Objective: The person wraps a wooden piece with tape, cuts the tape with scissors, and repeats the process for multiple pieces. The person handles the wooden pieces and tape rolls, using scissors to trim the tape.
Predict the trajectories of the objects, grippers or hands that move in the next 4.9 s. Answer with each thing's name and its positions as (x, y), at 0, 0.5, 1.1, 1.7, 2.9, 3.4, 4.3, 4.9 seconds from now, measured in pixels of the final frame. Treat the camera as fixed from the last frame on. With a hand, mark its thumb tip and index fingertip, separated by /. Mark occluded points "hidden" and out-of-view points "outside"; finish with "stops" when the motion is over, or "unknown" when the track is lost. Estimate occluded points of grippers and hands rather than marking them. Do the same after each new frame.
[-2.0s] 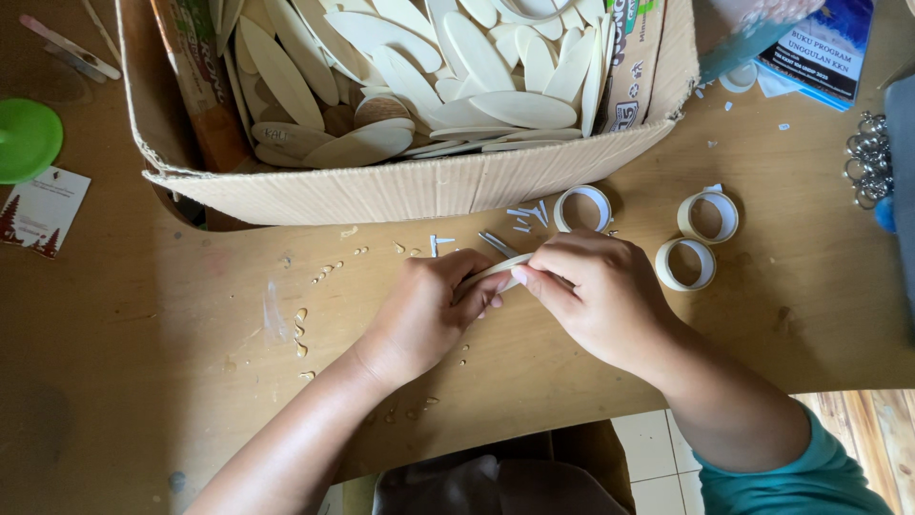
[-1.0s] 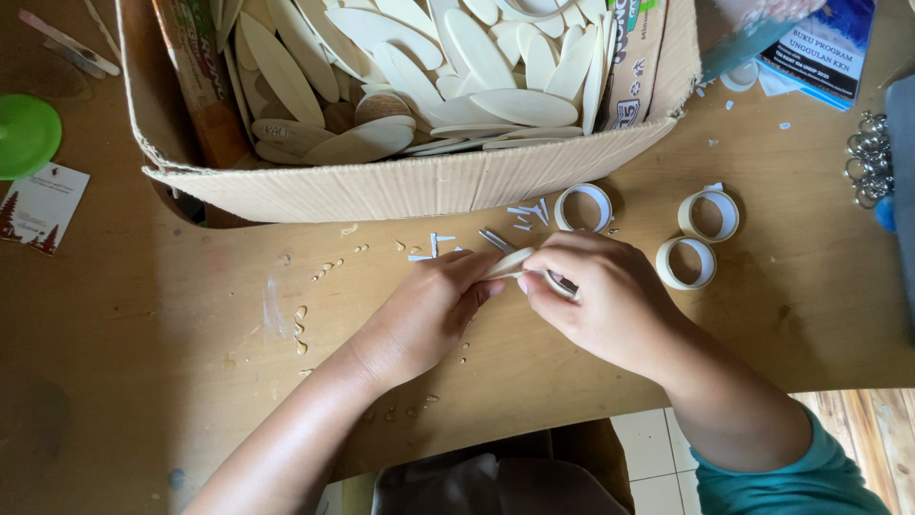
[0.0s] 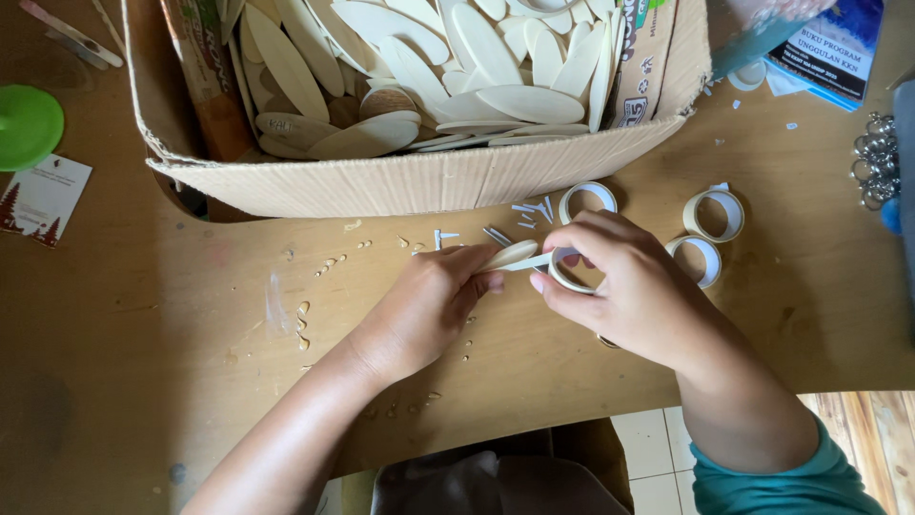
oval wooden piece: (502, 259) (503, 260) (509, 261) (508, 257) (516, 252) (508, 270) (514, 258) (523, 266)
roll of cream tape with white core: (576, 270) (594, 267) (603, 271) (607, 271) (611, 267) (612, 265) (613, 268) (616, 272)
left hand: (498, 276)/(503, 267) (503, 280)/(506, 259) (508, 271)/(516, 255) (505, 272)/(513, 250) (496, 265)/(518, 263) (499, 282)/(519, 270) (508, 284)/(527, 263) (509, 283)/(503, 300)
right hand: (547, 283)/(545, 257) (567, 270)/(551, 266) (564, 266)/(548, 267) (572, 258)/(553, 264) (561, 251)/(563, 254) (560, 253)/(561, 258) (562, 273)/(564, 276) (562, 259)/(569, 264)

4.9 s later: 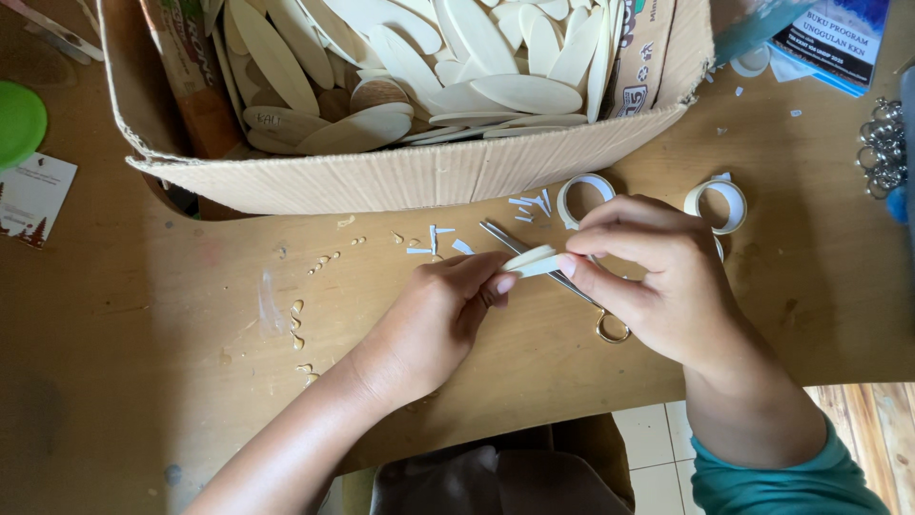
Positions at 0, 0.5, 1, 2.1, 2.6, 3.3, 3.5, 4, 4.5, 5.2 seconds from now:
oval wooden piece: (520, 262) (513, 265) (510, 283) (517, 236) (502, 226) (517, 239) (512, 238) (515, 243) (506, 229) (502, 223)
roll of cream tape with white core: (616, 267) (611, 273) (613, 266) (619, 258) (624, 262) (630, 261) (622, 260) (624, 252) (618, 248) (615, 246)
left hand: (506, 279)/(501, 297) (516, 280)/(518, 286) (511, 309)/(509, 322) (491, 274)/(528, 238) (494, 272)/(523, 217) (493, 267)/(525, 247) (483, 265)/(501, 257) (479, 263)/(509, 254) (434, 281)/(505, 213) (473, 257)/(494, 205)
right hand: (560, 255)/(568, 260) (553, 266)/(559, 271) (558, 257)/(566, 268) (565, 253)/(571, 258) (572, 261)/(582, 269) (574, 248)/(582, 256) (567, 260)/(573, 265) (569, 249)/(571, 255) (563, 247)/(551, 235) (559, 242)/(554, 248)

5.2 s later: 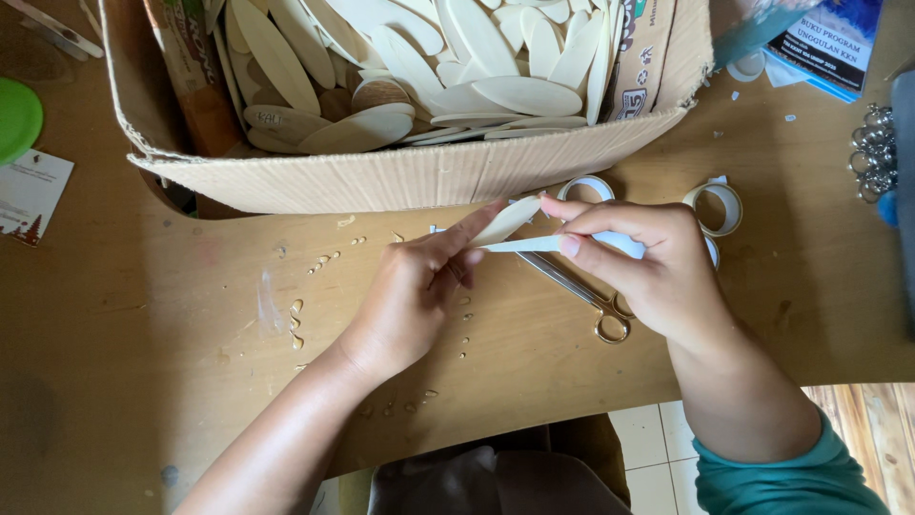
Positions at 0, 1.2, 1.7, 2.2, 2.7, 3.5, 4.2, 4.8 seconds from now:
oval wooden piece: (503, 223) (506, 233) (513, 234) (515, 240) (516, 233) (517, 237) (516, 243) (516, 249)
roll of cream tape with white core: (616, 246) (625, 243) (637, 255) (636, 239) (631, 241) (628, 252) (620, 252) (616, 257)
left hand: (474, 256)/(496, 205) (465, 280)/(510, 229) (438, 291)/(500, 229) (465, 277)/(510, 245) (473, 253)/(502, 231) (488, 249)/(487, 259) (492, 257)/(514, 265) (496, 257)/(505, 263)
right hand: (560, 242)/(556, 249) (568, 229)/(563, 230) (576, 246)/(582, 252) (573, 234)/(566, 226) (571, 230)/(566, 226) (567, 239)/(562, 235) (559, 233)/(553, 232) (556, 241)/(556, 244)

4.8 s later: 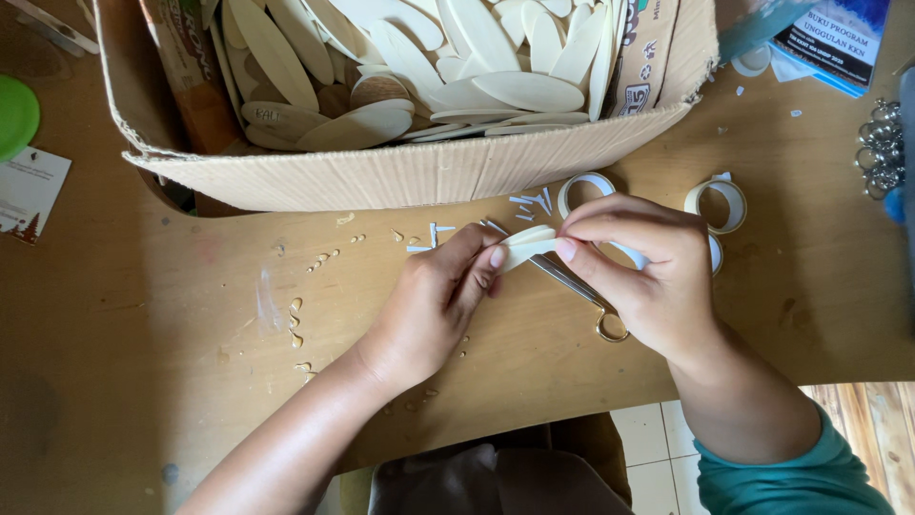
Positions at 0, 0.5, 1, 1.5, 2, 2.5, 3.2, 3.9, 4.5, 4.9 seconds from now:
oval wooden piece: (518, 248) (519, 251) (509, 264) (517, 257) (511, 260) (503, 267) (504, 263) (501, 273) (510, 281) (506, 284)
roll of cream tape with white core: (619, 256) (620, 258) (620, 254) (618, 255) (615, 266) (609, 271) (604, 270) (598, 274) (612, 278) (610, 280)
left hand: (497, 255)/(507, 262) (504, 260)/(506, 257) (515, 285)/(515, 267) (507, 263)/(515, 262) (511, 265)/(492, 282) (513, 269)/(475, 290) (513, 274)/(507, 262) (518, 284)/(526, 279) (524, 291)/(527, 285) (523, 293)/(526, 289)
right hand: (558, 239)/(558, 243) (558, 246)/(564, 252) (559, 242)/(564, 248) (558, 242)/(563, 248) (556, 256)/(560, 264) (549, 264)/(551, 272) (545, 265)/(545, 274) (538, 273)/(540, 281) (549, 281)/(549, 286) (549, 284)/(548, 292)

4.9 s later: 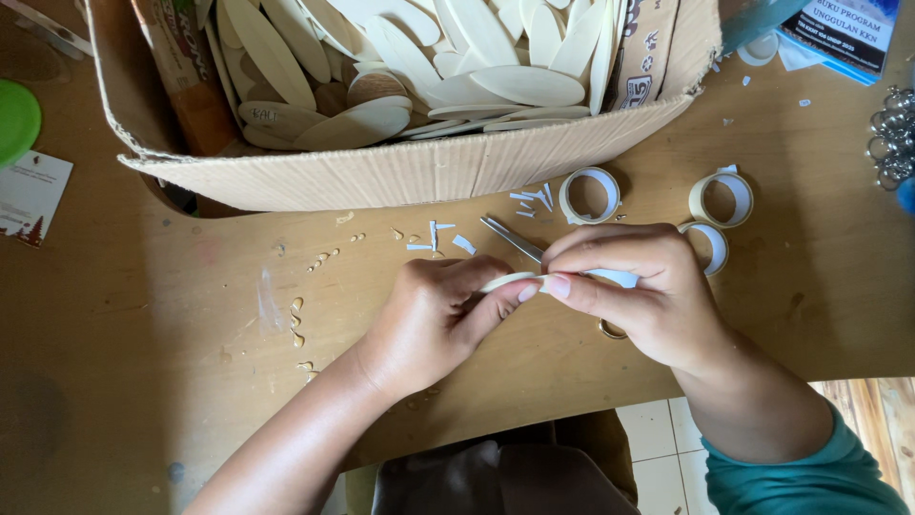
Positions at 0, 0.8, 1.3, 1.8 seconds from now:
oval wooden piece: (505, 282) (499, 300) (489, 311) (469, 307)
roll of cream tape with white core: (610, 278) (602, 270) (581, 261) (564, 240)
left hand: (523, 291)/(526, 287) (532, 337)/(508, 318) (510, 308)/(528, 297) (491, 267)/(527, 272)
right hand: (548, 282)/(547, 290) (547, 286)/(547, 294) (534, 280)/(527, 272) (520, 255)/(521, 236)

